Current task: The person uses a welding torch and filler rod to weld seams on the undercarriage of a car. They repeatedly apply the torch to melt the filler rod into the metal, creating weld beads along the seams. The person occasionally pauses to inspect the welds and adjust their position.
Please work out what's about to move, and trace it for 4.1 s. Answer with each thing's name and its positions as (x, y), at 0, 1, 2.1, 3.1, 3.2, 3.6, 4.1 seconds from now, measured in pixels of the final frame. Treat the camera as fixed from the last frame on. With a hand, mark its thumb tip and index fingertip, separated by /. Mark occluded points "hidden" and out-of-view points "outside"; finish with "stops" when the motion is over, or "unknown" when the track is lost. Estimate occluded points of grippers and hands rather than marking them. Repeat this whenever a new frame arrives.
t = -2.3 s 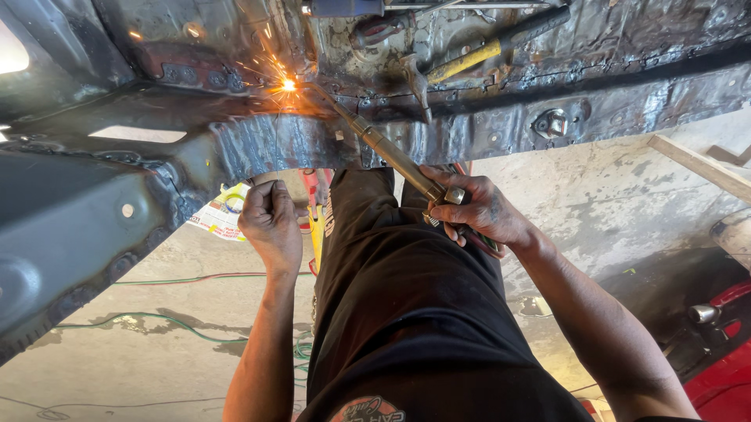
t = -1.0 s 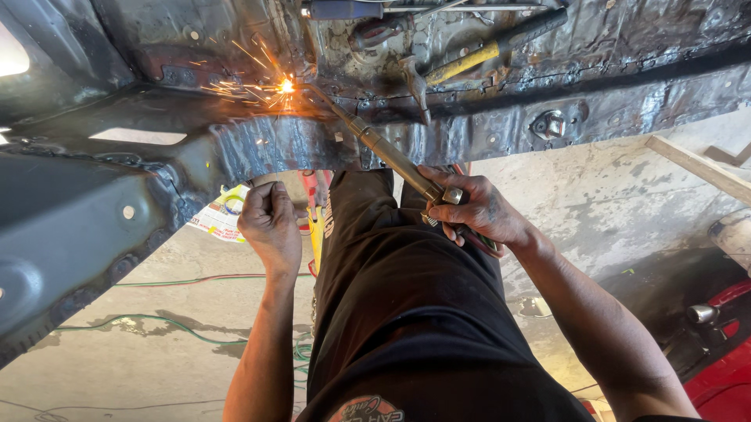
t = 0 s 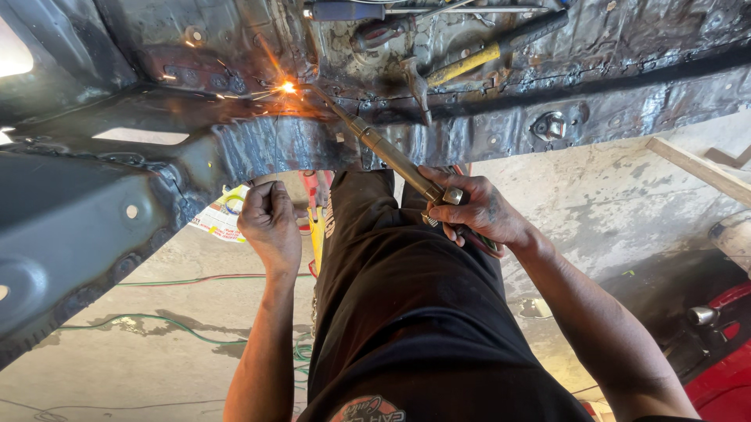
brass welding torch with hoses: (397, 162) (396, 161) (363, 286) (263, 304) (261, 307) (262, 309) (266, 302)
thin metal filler rod: (275, 141) (274, 139) (351, 224) (268, 238) (264, 242) (268, 251) (272, 247)
hammer with yellow and black handle: (469, 62) (469, 62) (469, 62) (460, 75) (447, 96) (336, 94) (337, 90)
left hand: (278, 185)/(285, 188) (277, 183)/(283, 187) (355, 309)/(358, 292) (268, 300)/(294, 298) (268, 303)/(294, 295) (272, 304)/(297, 292) (277, 296)/(301, 305)
right hand: (432, 213)/(422, 171) (432, 213)/(420, 171) (480, 314)/(429, 277) (467, 84)/(470, 62) (447, 103)/(454, 87) (352, 109)/(340, 82) (359, 105)/(343, 75)

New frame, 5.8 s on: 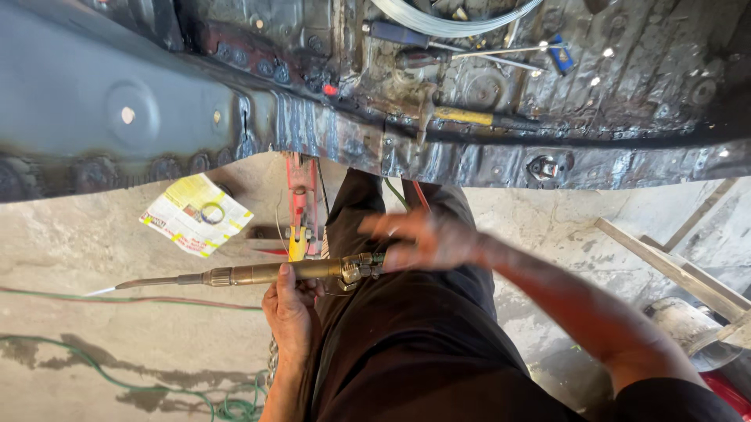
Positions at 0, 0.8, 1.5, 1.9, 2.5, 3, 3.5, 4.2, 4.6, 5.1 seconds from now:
brass welding torch with hoses: (268, 274) (488, 254) (433, 170) (435, 166) stops
thin metal filler rod: (278, 217) (271, 259) (323, 128) (320, 124) stops
left hand: (282, 267)/(307, 274) (257, 306)/(256, 289) (314, 177)/(317, 176) (303, 173)/(307, 173) stops
right hand: (388, 264)/(365, 223) (545, 330)/(522, 263) (465, 225)/(458, 185) (469, 218)/(460, 180) stops

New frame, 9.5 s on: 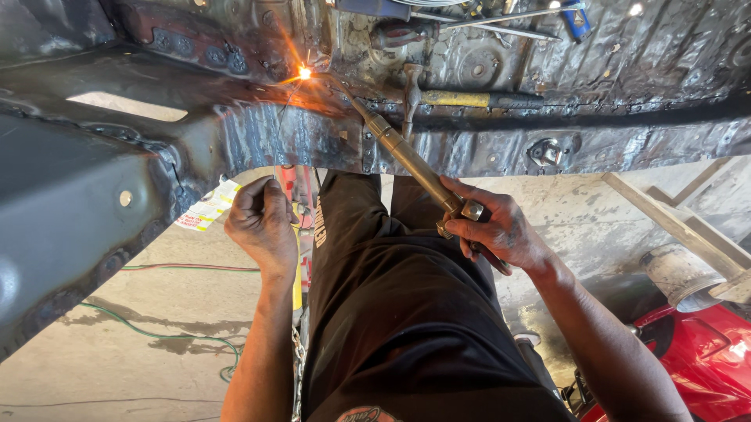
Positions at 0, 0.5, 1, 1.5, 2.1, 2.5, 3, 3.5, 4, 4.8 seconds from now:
brass welding torch with hoses: (413, 163) (412, 162) (412, 162) (412, 161) (411, 161) (411, 161) (410, 161) (410, 162) (410, 162) (257, 288)
thin metal filler rod: (279, 127) (279, 125) (279, 126) (279, 125) (279, 125) (279, 125) (278, 125) (278, 126) (278, 126) (279, 226)
left hand: (271, 182)/(276, 183) (272, 181)/(277, 182) (272, 181)/(277, 182) (273, 180)/(278, 179) (273, 181)/(278, 180) (274, 181)/(278, 179) (274, 180)/(278, 179) (274, 180)/(278, 179) (275, 185)/(280, 184) (262, 283)/(291, 272)
right hand: (450, 224)/(443, 181) (450, 221)/(443, 179) (450, 222)/(442, 178) (449, 220)/(442, 178) (450, 220)/(441, 177) (449, 221)/(441, 177) (448, 220)/(439, 177) (448, 220)/(439, 177) (446, 219)/(438, 177) (335, 332)/(292, 290)

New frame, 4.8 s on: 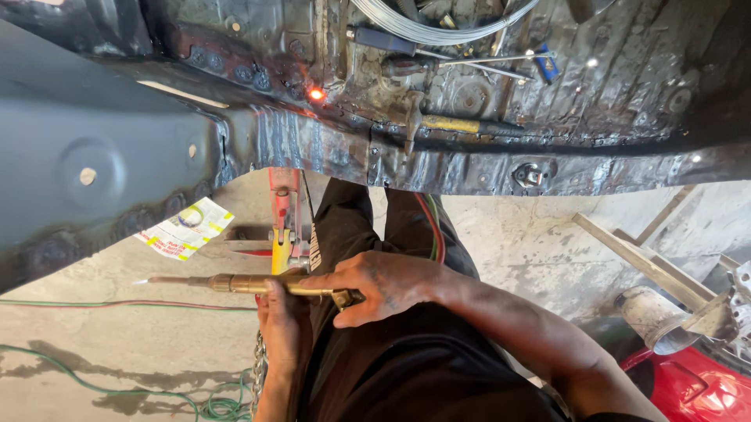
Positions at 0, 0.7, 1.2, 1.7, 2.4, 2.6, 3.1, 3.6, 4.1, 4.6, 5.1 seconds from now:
brass welding torch with hoses: (268, 284) (264, 305) (324, 306) (329, 309) (342, 318) (337, 315) (318, 290) (408, 327) (607, 353) outside (695, 390)
thin metal filler rod: (290, 229) (315, 230) (335, 239) (339, 242) (349, 252) hidden hidden hidden (606, 305) (614, 187) (574, 96)
hammer with yellow and black handle: (459, 125) (452, 131) (359, 107) (371, 110) (473, 78) (490, 69) (509, 52) (496, 62) stops
left hand: (270, 283)/(297, 275) (263, 296)/(293, 296) (330, 294)/(359, 292) (338, 295)/(366, 295) (350, 304)/(374, 300) (346, 298)/(371, 300) (299, 275)/(323, 270) (417, 321)/(419, 321) (565, 331)/(566, 319) (567, 202)/(585, 195) (524, 118)/(557, 108)
right hand: (345, 326)/(304, 285) (452, 138)/(455, 123) (386, 123)/(362, 93) (398, 121)/(373, 94) (490, 96)/(490, 71) (507, 90)/(508, 65) (507, 122)/(553, 66) (485, 392)/(457, 335) (598, 414)/(589, 362) outside (644, 412)/(645, 390)

